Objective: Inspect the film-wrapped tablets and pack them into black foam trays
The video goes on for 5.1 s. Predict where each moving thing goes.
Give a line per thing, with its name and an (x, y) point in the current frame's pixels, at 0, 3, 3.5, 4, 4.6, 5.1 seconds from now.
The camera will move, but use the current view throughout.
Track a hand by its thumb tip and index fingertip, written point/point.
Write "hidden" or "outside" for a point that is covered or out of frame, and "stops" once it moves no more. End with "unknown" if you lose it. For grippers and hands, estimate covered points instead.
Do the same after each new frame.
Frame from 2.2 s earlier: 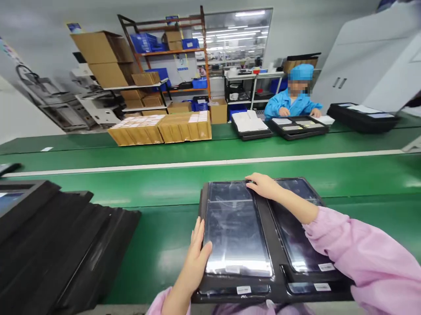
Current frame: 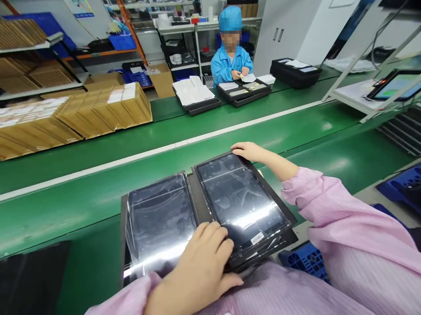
film-wrapped gray tablet: (160, 226) hidden hidden (162, 197) (207, 231) (189, 217)
film-wrapped gray tablet: (238, 201) hidden hidden (119, 195) (194, 273) (175, 247)

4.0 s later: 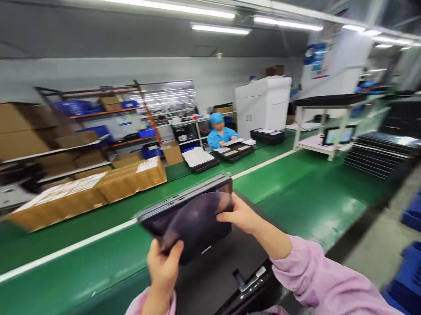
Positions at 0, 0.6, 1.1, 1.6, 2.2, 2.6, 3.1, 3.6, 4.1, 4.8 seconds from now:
film-wrapped gray tablet: (191, 224) (225, 249) (210, 241) (220, 262) (203, 264) (205, 267) (211, 278) (218, 275) (211, 272) (195, 221)
film-wrapped gray tablet: (184, 201) (220, 242) (208, 230) (223, 249) (199, 248) (200, 251) (207, 260) (217, 267) (209, 269) (196, 217)
right hand: (214, 223)/(212, 200) (241, 252)/(229, 237) (238, 249)/(227, 235) (199, 237)/(204, 242) (177, 214)/(180, 213) (178, 215)/(181, 212) (183, 219)/(182, 210) (186, 220)/(180, 211) (211, 264)/(195, 244) (172, 188)/(168, 184)

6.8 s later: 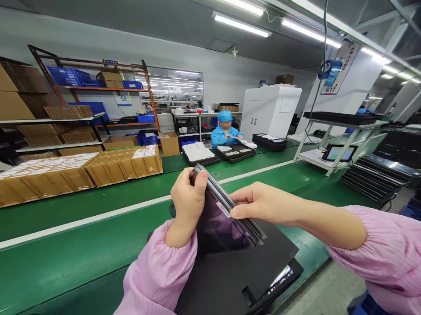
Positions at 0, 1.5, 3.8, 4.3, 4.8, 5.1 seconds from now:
film-wrapped gray tablet: (220, 219) (194, 245) hidden hidden (184, 269) (182, 257)
film-wrapped gray tablet: (230, 201) (212, 232) (197, 256) (204, 254) (249, 237) (256, 226)
left hand: (202, 170)/(198, 182) (175, 189)/(182, 201) (194, 293)/(191, 268) (195, 293)/(196, 262) (179, 282)/(174, 277) (170, 286)/(164, 284)
right hand: (231, 222)/(225, 222) (203, 240)/(203, 233) (208, 251)/(217, 260) (217, 266)/(219, 284) (252, 206)/(244, 204) (236, 220)/(236, 213)

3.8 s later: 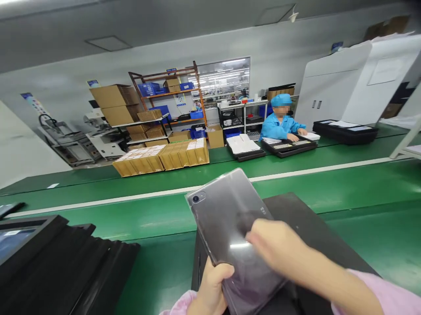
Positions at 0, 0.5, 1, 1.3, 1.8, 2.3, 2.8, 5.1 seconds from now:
film-wrapped gray tablet: hidden hidden (226, 248) (225, 238) (241, 240) (242, 240) (259, 225) hidden
film-wrapped gray tablet: (238, 241) (244, 241) (298, 241) (309, 231) (309, 239) (309, 239) hidden hidden
left hand: (235, 272)/(232, 249) (235, 273)/(237, 246) (221, 257)/(218, 251) (214, 257)/(209, 254) (234, 273)/(233, 250) (235, 278)/(233, 257) (266, 293)/(252, 236) (229, 269)/(220, 253)
right hand: (249, 240)/(258, 252) (258, 258)/(260, 275) (307, 207)/(294, 203) (282, 218)/(283, 211) (254, 229)/(268, 243) (237, 274)/(232, 279) (268, 218)/(268, 198) (386, 229)/(384, 221)

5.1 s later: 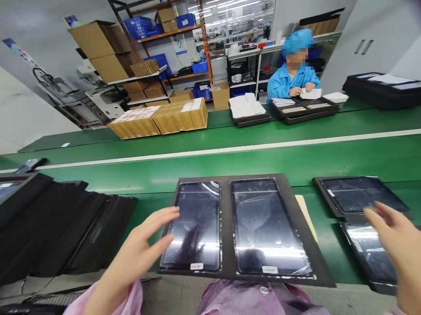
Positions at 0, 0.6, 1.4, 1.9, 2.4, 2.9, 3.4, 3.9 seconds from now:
film-wrapped tablet with white label: (266, 226) (266, 226) (266, 226) (266, 226) (266, 226) (266, 226) (266, 221) (264, 203)
left hand: (177, 238)/(176, 222) (175, 272)/(176, 279) (150, 240)/(152, 247) (167, 267)/(172, 263) (238, 237)/(230, 225) (267, 262)/(267, 268) (250, 224)/(251, 218) (226, 217)/(231, 215)
right hand: (365, 213)/(368, 204) (230, 203)/(226, 191) (213, 183)/(220, 181) (202, 258)/(192, 259) (302, 221)/(301, 213) (305, 207)/(297, 199) (269, 176)/(268, 180) (313, 232)/(296, 232)

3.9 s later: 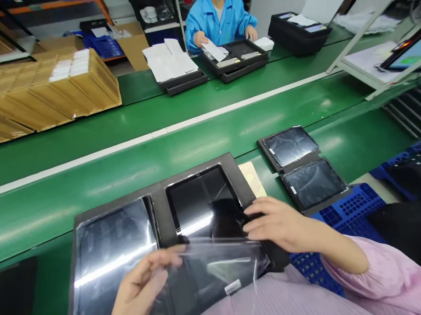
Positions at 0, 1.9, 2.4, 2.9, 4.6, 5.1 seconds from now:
film-wrapped tablet with white label: (115, 262) hidden (63, 292) (146, 300) hidden hidden
film-wrapped tablet with white label: (210, 219) hidden hidden outside hidden hidden

